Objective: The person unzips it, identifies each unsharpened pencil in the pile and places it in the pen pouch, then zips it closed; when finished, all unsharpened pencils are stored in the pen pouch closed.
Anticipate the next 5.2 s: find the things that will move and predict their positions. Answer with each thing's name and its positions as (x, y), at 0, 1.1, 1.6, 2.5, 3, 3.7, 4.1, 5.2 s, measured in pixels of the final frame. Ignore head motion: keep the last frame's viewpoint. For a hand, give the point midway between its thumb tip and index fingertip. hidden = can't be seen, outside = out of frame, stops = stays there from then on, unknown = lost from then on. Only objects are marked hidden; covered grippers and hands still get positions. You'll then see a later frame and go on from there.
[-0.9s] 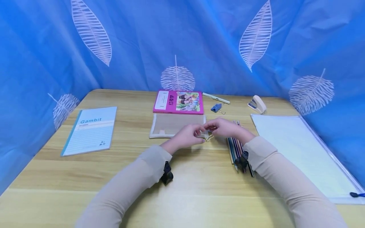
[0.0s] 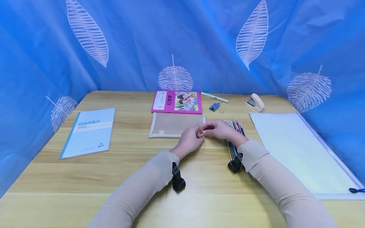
left hand: (204, 138) (197, 132) (178, 132) (139, 132) (144, 127) (164, 133) (163, 128) (160, 122)
right hand: (202, 131) (202, 128) (202, 130) (201, 130) (201, 130) (202, 129) (210, 124) (250, 139)

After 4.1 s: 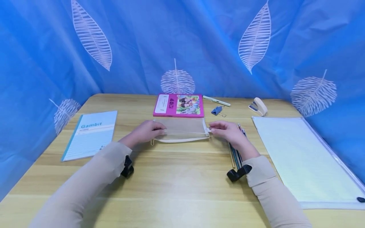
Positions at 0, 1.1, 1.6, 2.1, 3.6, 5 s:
black unsharpened pencil: hidden (249, 154) (249, 154) (253, 157) (245, 134) (199, 122)
left hand: (164, 131) (162, 125) (162, 125) (162, 126) (165, 125) (174, 126)
right hand: (211, 128) (252, 144) (248, 147) (247, 145) (246, 128) (201, 121)

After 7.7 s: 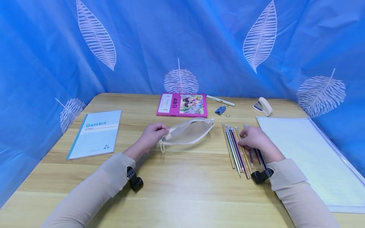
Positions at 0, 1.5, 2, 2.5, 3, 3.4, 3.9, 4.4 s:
yellow unsharpened pencil: (245, 152) (195, 129) stops
left hand: (168, 132) (175, 132) stops
right hand: (241, 140) (195, 130) (211, 130) (234, 139) (237, 143) (238, 146) (240, 142) (239, 141)

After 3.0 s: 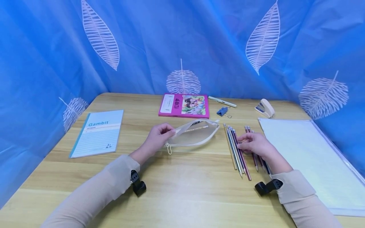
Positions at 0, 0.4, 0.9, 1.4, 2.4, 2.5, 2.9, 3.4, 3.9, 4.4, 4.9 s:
red unsharpened pencil: (243, 158) (244, 156) (246, 157) (247, 153) (224, 132) (220, 133) (205, 135) (198, 134) (194, 136) (198, 130) (199, 130)
right hand: (238, 144) (240, 147) (242, 143) (241, 142) (231, 129) (227, 129) (212, 132) (201, 133) (199, 134) (228, 134) (234, 141)

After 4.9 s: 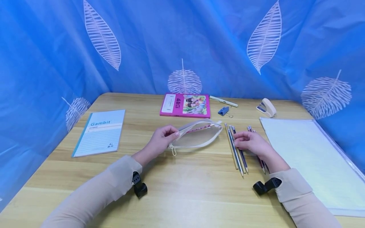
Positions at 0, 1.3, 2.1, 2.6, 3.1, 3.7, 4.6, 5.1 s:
yellow unsharpened pencil: (240, 155) (242, 148) (231, 133) (217, 133) (203, 134) (196, 132) (198, 130) (191, 129)
left hand: (178, 135) (178, 134) (178, 134) (180, 135) (184, 136) (186, 136) (187, 138) (180, 134)
right hand: (235, 141) (240, 142) (235, 132) (219, 134) (200, 136) (194, 135) (192, 137) (222, 133)

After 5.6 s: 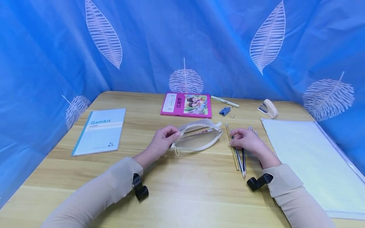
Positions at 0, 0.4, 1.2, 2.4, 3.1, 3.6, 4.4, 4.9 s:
yellow unsharpened pencil: (232, 148) (233, 148) (233, 136) (203, 137) (201, 134) stops
left hand: (179, 135) (180, 135) (180, 135) (185, 137) (187, 136) (186, 135) (188, 134) (189, 134)
right hand: (230, 140) (229, 140) (236, 131) (202, 138) (199, 136) stops

